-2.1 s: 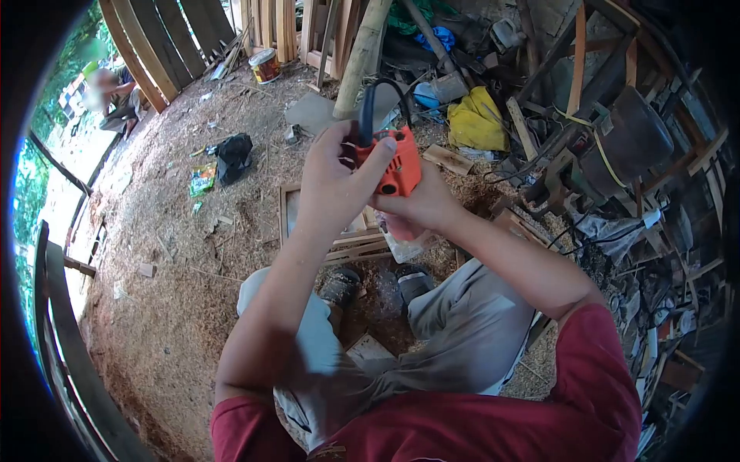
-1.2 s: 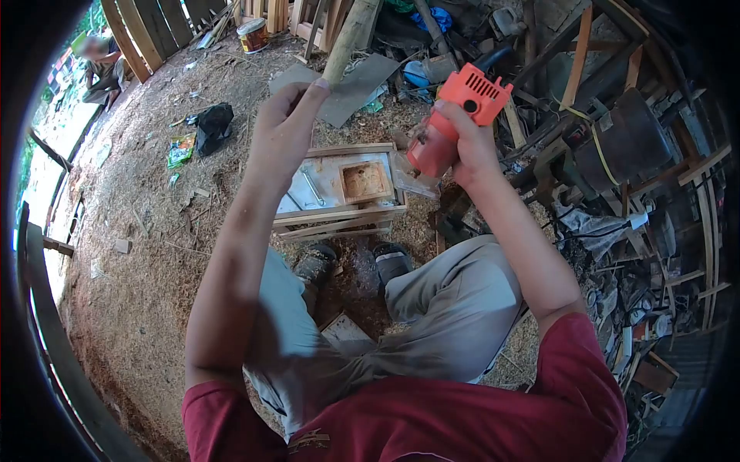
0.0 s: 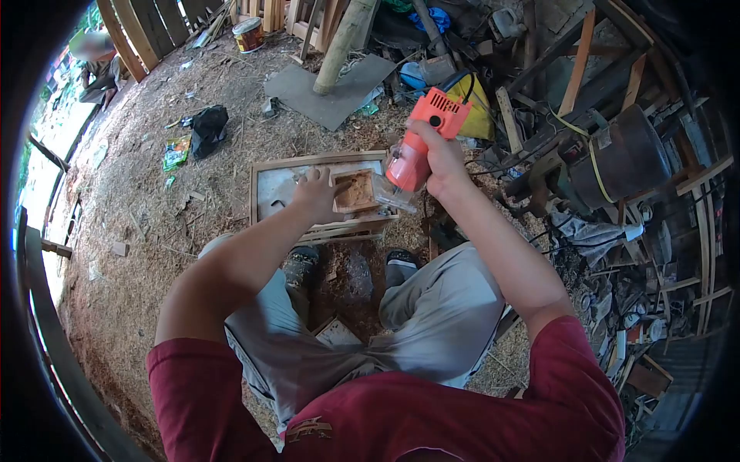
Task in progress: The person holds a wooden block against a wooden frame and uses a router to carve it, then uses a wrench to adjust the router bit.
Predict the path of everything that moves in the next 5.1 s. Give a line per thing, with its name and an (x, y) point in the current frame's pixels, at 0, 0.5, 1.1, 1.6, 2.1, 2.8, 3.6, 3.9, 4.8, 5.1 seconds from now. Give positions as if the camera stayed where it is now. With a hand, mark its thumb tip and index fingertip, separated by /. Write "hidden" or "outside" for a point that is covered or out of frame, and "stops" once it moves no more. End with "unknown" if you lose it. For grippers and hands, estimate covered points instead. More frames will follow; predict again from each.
orange trim router: (423, 144) (417, 144) (429, 143) (451, 136) (448, 136) (469, 147) (461, 142) (462, 145) (446, 136) (438, 135)
carved square wooden block: (354, 192) (356, 187) (360, 191) (349, 179) (367, 168) (386, 162) (391, 162) (391, 161) (359, 182) (361, 182)
left hand: (344, 221)/(345, 182) (354, 214)/(353, 174) (346, 214)/(333, 169) (352, 190)/(344, 142) (368, 187)/(359, 134) (372, 183)/(378, 142) (377, 192)/(386, 150) (375, 192)/(380, 156) (338, 172)/(338, 152) (333, 197)/(349, 189)
right hand: (411, 125)/(419, 121) (403, 126)/(411, 123) (415, 123)/(425, 120) (440, 112)/(449, 115) (437, 113)/(447, 115) (460, 125)/(468, 128) (451, 122)/(459, 122) (453, 123)/(461, 122) (435, 114)/(444, 117) (426, 112)/(437, 116)

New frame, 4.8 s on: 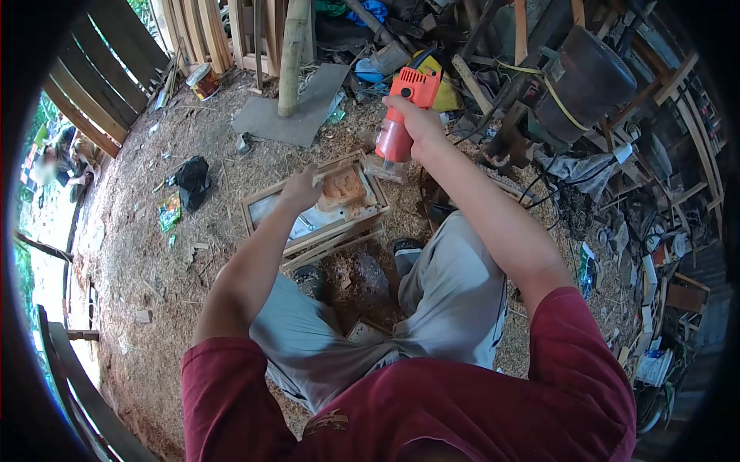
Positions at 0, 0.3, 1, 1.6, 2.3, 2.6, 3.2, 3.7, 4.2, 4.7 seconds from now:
orange trim router: (404, 119) (395, 120) (405, 121) (399, 120) (310, 135) (279, 155) (258, 198) (247, 205) (326, 165) (347, 149)
carved square wooden block: (340, 187) (343, 186) (344, 194) (344, 193) (341, 204) stops
left hand: (319, 184)/(314, 165) (321, 209)/(334, 197) (337, 215)/(338, 197) (332, 190)/(330, 173) (311, 197)/(296, 176) (289, 199)/(277, 186) (240, 201)/(270, 204) (230, 197)/(257, 199) (307, 149)/(334, 164) (328, 167)/(339, 149)
right hand: (385, 102)/(397, 101) (376, 103)/(389, 103) (385, 103)/(394, 104) (381, 102)/(392, 103) (301, 123)/(292, 113) (267, 127)/(275, 122) (235, 165)/(248, 164) (243, 151)/(252, 168) (306, 129)/(323, 114) (328, 142)/(358, 112)

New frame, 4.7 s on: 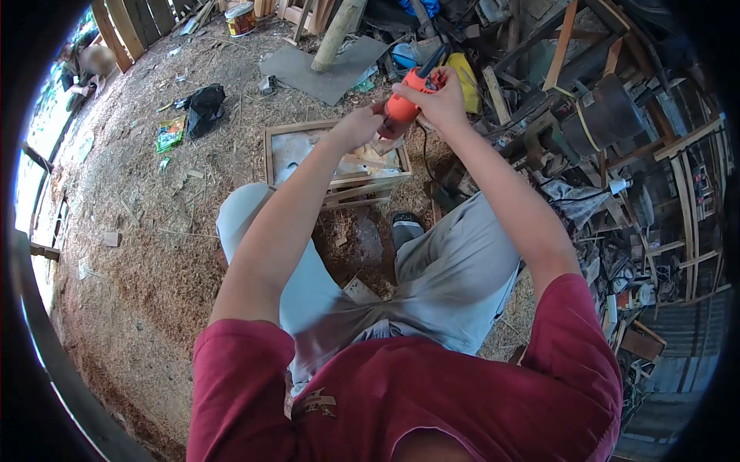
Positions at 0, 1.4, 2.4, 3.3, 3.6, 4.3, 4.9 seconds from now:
orange trim router: (406, 103) (394, 112) stops
left hand: (380, 114)/(391, 103) (372, 137)/(374, 123) (396, 143)/(388, 122) (398, 144)/(390, 121) (398, 144)/(390, 120) (398, 145)/(385, 124) (396, 147)/(388, 125)
right hand: (399, 88)/(429, 75) (382, 107)/(414, 89) (388, 113)/(396, 100) (388, 116)/(398, 103) (389, 115)/(400, 103) (389, 119)/(407, 93) (390, 119)/(408, 96)

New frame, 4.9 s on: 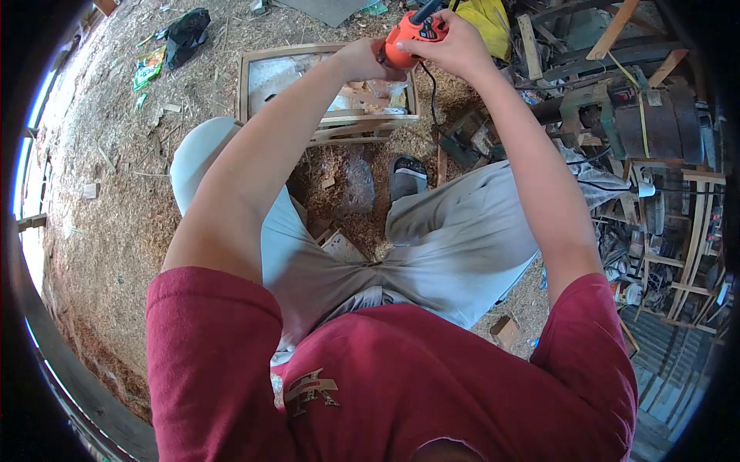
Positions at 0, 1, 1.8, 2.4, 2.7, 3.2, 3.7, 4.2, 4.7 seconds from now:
orange trim router: (407, 43) (409, 47) (407, 54) (261, 56) (207, 87) (201, 123) (226, 134) (228, 138) (306, 113)
silver combination wrench: (305, 82) (305, 82) (305, 82) (305, 82) (305, 82) (305, 82) (311, 77) (334, 56) (431, 105)
left hand: (405, 84)/(398, 56) (386, 85)/(383, 55) (368, 21)/(425, 66) (231, 34)/(289, 37) (175, 76)/(226, 61) (148, 112)/(219, 100) (181, 110)/(250, 115) (182, 101)/(257, 115) (282, 76)/(325, 96)
right hand: (402, 49)/(431, 23) (406, 37)/(425, 18) outside (412, 11)/(408, 35) (351, 101)/(360, 96) (304, 98)/(311, 92) (316, 86)/(324, 86) (404, 73)/(372, 63) (453, 122)/(432, 109)

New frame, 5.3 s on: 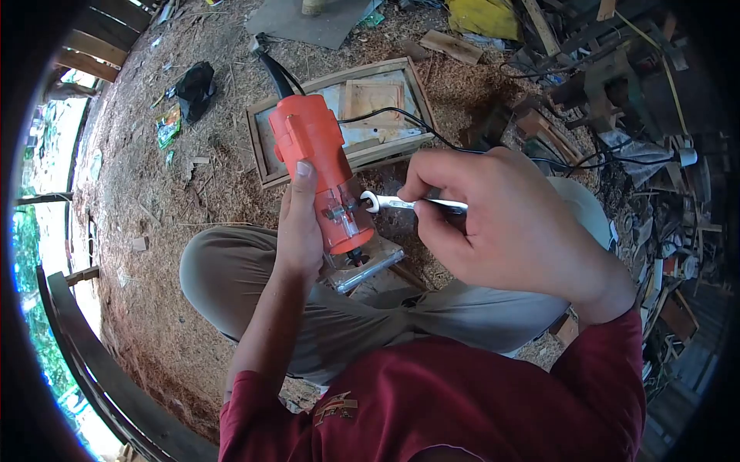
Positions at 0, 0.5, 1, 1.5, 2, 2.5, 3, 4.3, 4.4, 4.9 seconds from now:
orange trim router: (324, 181) (320, 188) (324, 193) (317, 189) (340, 198) (336, 199) (333, 197) (293, 187) (288, 187) (286, 192)
silver combination wrench: (414, 204) (402, 210) (402, 214) (393, 217) (403, 227) (402, 225) (398, 224) (358, 236) (356, 240) (349, 262)
left hand: (300, 161)/(339, 165) (296, 163)/(335, 166) (307, 171)/(334, 171) (295, 170)/(326, 166) (335, 183)/(346, 170) (332, 182)/(344, 167) (326, 180)/(342, 170) (254, 173)/(310, 167) (249, 174)/(308, 166) (241, 174)/(306, 171)
right hand: (427, 210)/(424, 199) (417, 221)/(420, 214) (411, 215)/(412, 208) (409, 226)/(407, 213) (423, 228)/(429, 221) (421, 226)/(416, 216) (414, 226)/(412, 216) (383, 289)/(370, 215) (377, 297)/(364, 223) (380, 325)/(340, 289)

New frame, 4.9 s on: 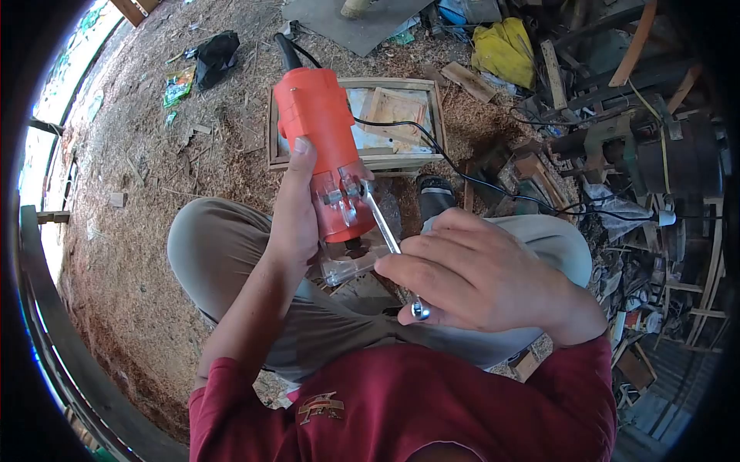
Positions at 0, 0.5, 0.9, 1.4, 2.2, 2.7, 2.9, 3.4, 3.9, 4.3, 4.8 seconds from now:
orange trim router: (327, 167) (340, 174) (334, 177) (340, 181) (343, 188) (349, 193) (354, 195) (365, 197) (358, 188) stops
silver combination wrench: (391, 243) (401, 250) (391, 262) (393, 265) (396, 277) (407, 283) (413, 282) (421, 273) (440, 262) (408, 276) (396, 273)
left hand: (292, 136)/(347, 154) (301, 145)/(357, 165) (301, 143)/(357, 163) (311, 150)/(361, 169) (307, 153)/(365, 174) (319, 161)/(369, 180) (328, 168)/(374, 177) (340, 172)/(378, 172) (331, 155)/(380, 175) (321, 146)/(376, 170) (323, 145)/(380, 175)
right hand: (408, 308)/(389, 262) (415, 290)/(407, 276) (404, 292)/(397, 293) (411, 297)/(399, 297) (400, 308)/(398, 304) (399, 323)/(407, 308) (406, 322)/(412, 309) (417, 317)/(423, 293) (439, 302)/(442, 295) (411, 304)/(409, 306) (404, 298)/(397, 302)

